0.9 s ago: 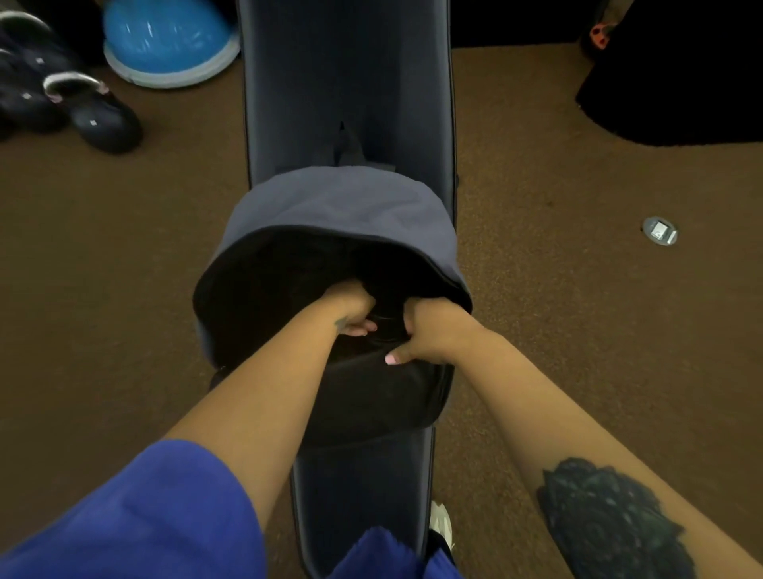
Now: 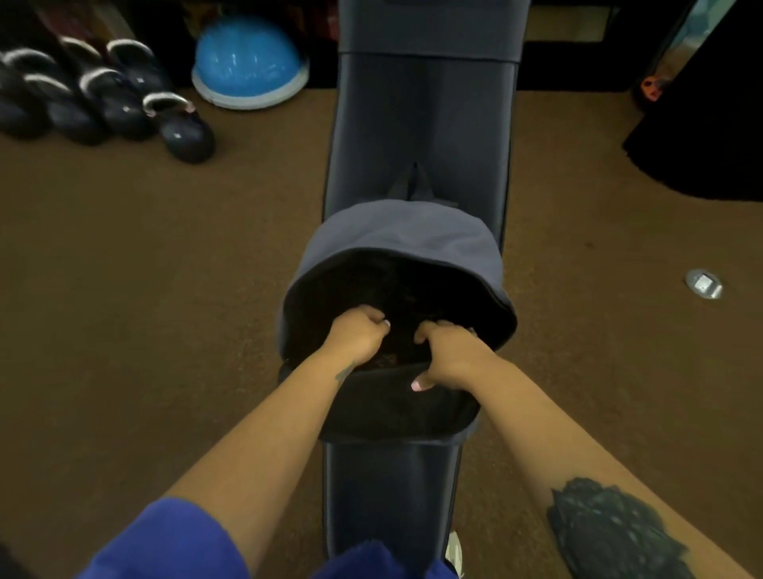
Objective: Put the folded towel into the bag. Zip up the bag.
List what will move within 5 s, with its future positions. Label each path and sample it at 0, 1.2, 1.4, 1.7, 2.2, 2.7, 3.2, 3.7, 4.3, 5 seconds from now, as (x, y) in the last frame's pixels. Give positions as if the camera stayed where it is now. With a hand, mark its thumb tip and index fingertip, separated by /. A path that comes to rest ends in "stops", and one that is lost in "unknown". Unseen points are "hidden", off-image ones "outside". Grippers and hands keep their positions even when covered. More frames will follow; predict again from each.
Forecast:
right hand: (412, 385)/(415, 336) (279, 346)/(301, 366) (285, 351)/(302, 361) (294, 355)/(306, 355) (290, 362)/(295, 363) (288, 356)/(307, 360) (280, 380)/(317, 365) (297, 372)/(312, 366) (281, 354)/(288, 353) (276, 347)/(283, 348)

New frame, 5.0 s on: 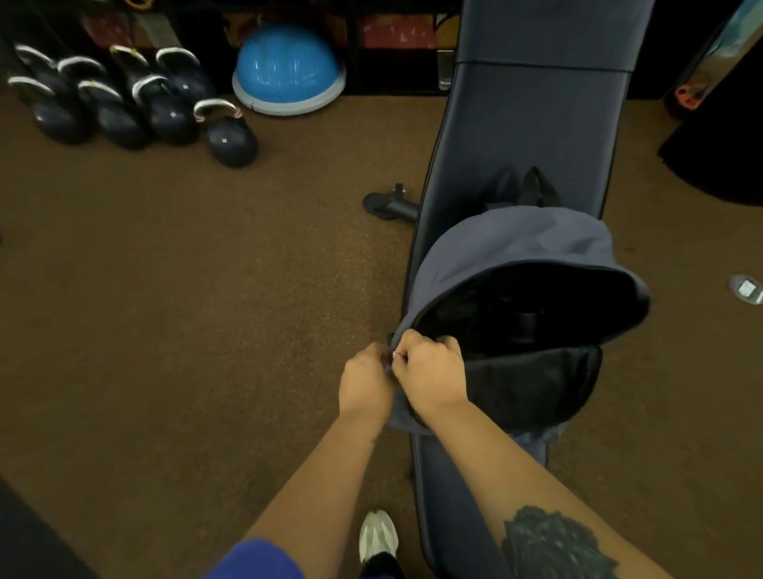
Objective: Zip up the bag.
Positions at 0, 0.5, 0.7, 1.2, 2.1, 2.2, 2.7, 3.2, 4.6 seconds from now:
gray-blue backpack: (516, 322) (514, 325) (514, 325) (510, 325) (510, 325) (509, 324) (506, 325) (525, 327) (535, 318)
left hand: (385, 361)/(388, 361) (387, 362)/(386, 361) (396, 360)/(386, 352) (389, 347)/(390, 352) (418, 301)/(421, 291) (420, 297)/(421, 291) (416, 289)/(407, 290) (498, 269)/(485, 259) (588, 253)/(570, 249)
right hand: (398, 344)/(401, 346) (412, 339)/(413, 340) (403, 336)/(404, 339) (412, 340)/(417, 343) (439, 273)/(443, 280) (440, 275)/(443, 280) (490, 248)/(496, 255) (526, 248)/(529, 257) (624, 282)/(627, 285)

